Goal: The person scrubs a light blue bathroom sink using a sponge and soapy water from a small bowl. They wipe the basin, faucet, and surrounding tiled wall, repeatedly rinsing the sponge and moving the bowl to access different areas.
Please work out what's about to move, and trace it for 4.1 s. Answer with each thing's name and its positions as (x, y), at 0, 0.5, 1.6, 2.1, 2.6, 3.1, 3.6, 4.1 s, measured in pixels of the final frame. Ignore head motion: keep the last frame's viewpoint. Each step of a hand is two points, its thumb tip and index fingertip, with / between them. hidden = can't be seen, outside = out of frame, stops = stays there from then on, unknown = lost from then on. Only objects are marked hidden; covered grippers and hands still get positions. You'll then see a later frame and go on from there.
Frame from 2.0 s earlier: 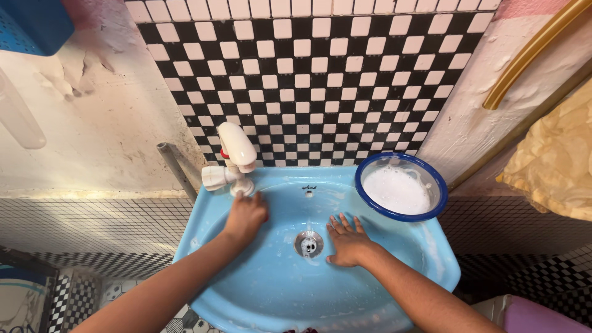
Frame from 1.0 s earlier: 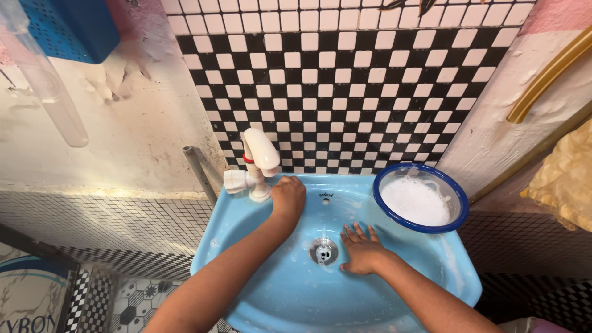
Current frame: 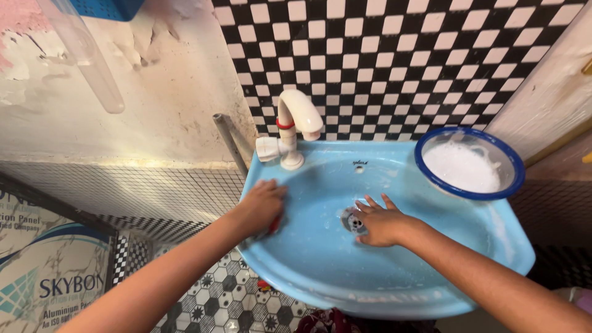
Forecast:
red and green scrub sponge: (275, 224) (278, 227) hidden (313, 251) (425, 266) (394, 266) (334, 259) (300, 255)
left hand: (268, 225)/(269, 224) (276, 224)/(275, 216) (311, 266)/(307, 244) (312, 264)/(307, 259) (433, 278)/(419, 269) (395, 278)/(397, 251) (332, 269)/(332, 261) (290, 258)/(291, 233)
right hand: (360, 242)/(354, 210) (349, 251)/(347, 221) (398, 254)/(398, 230) (411, 238)/(404, 224) (404, 231)/(393, 217) (401, 240)/(391, 229) (400, 238)/(396, 228) (401, 240)/(398, 229)

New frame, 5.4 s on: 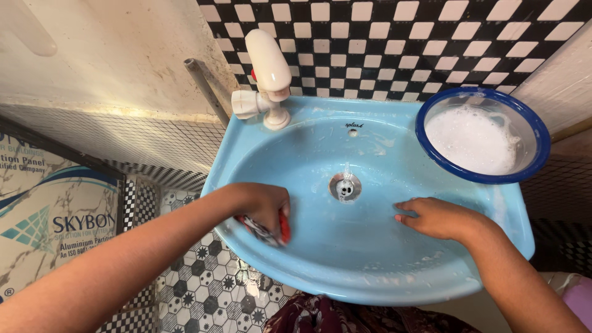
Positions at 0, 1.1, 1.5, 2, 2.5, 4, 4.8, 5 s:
red and green scrub sponge: (276, 230) (299, 235) (315, 237) (312, 235) (313, 232) (439, 249) (484, 233) (486, 226)
left hand: (270, 227)/(264, 218) (312, 232)/(304, 226) (308, 232)/(314, 228) (312, 233)/(314, 225) (312, 233)/(316, 229) (448, 252)/(453, 247) (494, 256)/(508, 265) (503, 260)/(504, 264)
right hand: (399, 218)/(399, 208) (398, 221)/(397, 209) (399, 221)/(399, 210) (401, 223)/(401, 213) (401, 223)/(403, 213) (504, 225)/(485, 207) outside/(515, 174) outside/(516, 174)

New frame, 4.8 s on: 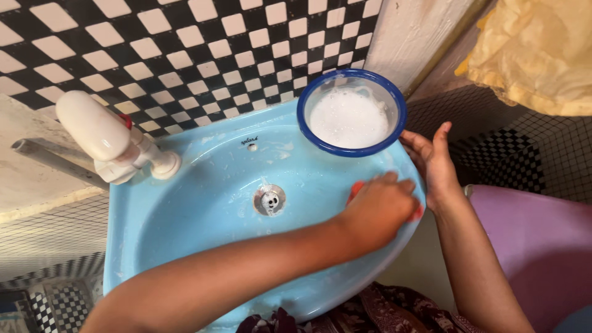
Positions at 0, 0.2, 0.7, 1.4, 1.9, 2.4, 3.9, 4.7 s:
red and green scrub sponge: (384, 199) (382, 193) (372, 261) (319, 294) (155, 318) (148, 305) (244, 251) (233, 223)
clear bowl with blue rim: (352, 113) (352, 113) (352, 113) (352, 113) (352, 113) (352, 113) (336, 135) (240, 236)
left hand: (398, 216)/(410, 220) (404, 217)/(406, 220) (356, 265)/(355, 267) (313, 303)/(304, 306) (163, 318)/(152, 319) (151, 307)/(144, 290) (240, 263)/(252, 254) (226, 232)/(238, 223)
right hand: (449, 123)/(395, 132) (451, 124)/(395, 132) (446, 124)/(397, 133) (443, 124)/(411, 129) (333, 174)/(324, 172) (230, 302)/(225, 289) (334, 183)/(330, 176) (249, 280)/(234, 269)

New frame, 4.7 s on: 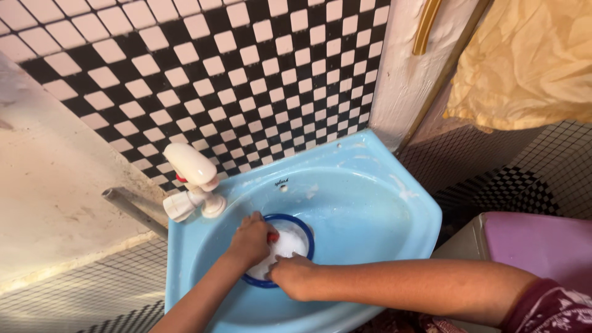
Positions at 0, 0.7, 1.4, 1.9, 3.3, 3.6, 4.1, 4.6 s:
red and green scrub sponge: (272, 237) (276, 235) (281, 230) (314, 202) (388, 216) (327, 187) (366, 199) (388, 214)
left hand: (267, 244)/(276, 237) (271, 238)/(278, 240) (282, 242)/(280, 229) (315, 190)/(307, 188) (393, 211)/(400, 202) (326, 177)/(336, 168) (358, 191)/(366, 187) (379, 200)/(387, 197)
right hand: (288, 288)/(273, 280) (365, 198)/(357, 191) (360, 237)/(354, 227) (379, 210)/(373, 205) (409, 187)/(407, 187) (410, 191)/(408, 190) stops

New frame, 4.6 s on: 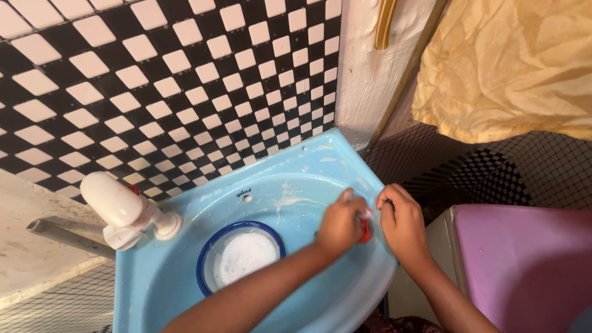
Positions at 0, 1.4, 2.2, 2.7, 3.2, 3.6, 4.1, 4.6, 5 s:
red and green scrub sponge: (363, 228) (368, 229) (371, 228) (371, 229) (370, 229) (371, 230) (357, 232) (351, 219) (309, 172)
left hand: (353, 212)/(362, 210) (359, 214)/(369, 209) (362, 214)/(369, 211) (362, 217)/(366, 213) (367, 215)/(366, 214) (364, 215)/(365, 215) (362, 234)/(359, 227) (355, 217)/(356, 215) (345, 166)/(352, 166)
right hand: (388, 203)/(383, 205) (405, 197)/(393, 201) (403, 199)/(392, 204) (403, 200)/(392, 204) (401, 202)/(391, 205) (402, 203)/(391, 206) (401, 200)/(389, 204) (405, 199)/(391, 202) (447, 200)/(418, 183)

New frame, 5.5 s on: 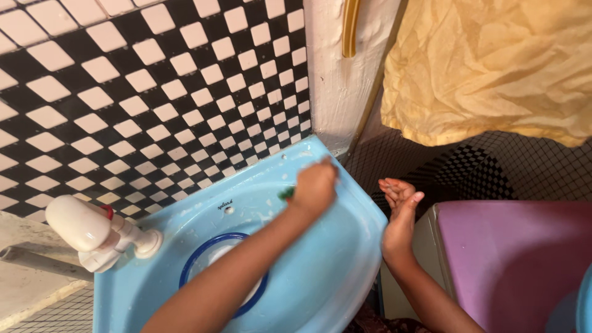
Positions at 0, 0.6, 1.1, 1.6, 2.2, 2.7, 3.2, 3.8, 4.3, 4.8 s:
red and green scrub sponge: (290, 194) (319, 207) (303, 183) (292, 177) (301, 186) (300, 181) (315, 198) (272, 154) (306, 205) (253, 183)
left hand: (332, 184)/(337, 182) (353, 186)/(356, 184) (342, 171)/(345, 170) (337, 175)/(339, 170) (344, 184)/(347, 180) (345, 186)/(350, 177) (355, 190)/(356, 188) (307, 152)/(310, 151) (341, 193)/(343, 190) (287, 172)/(289, 169)
right hand: (422, 195)/(388, 182) (419, 191)/(387, 180) (419, 189)/(385, 179) (416, 189)/(384, 181) (416, 190)/(385, 182) (416, 190)/(385, 182) (416, 189)/(385, 181) (417, 188)/(386, 181) (415, 190)/(385, 183) (359, 198)/(364, 186)

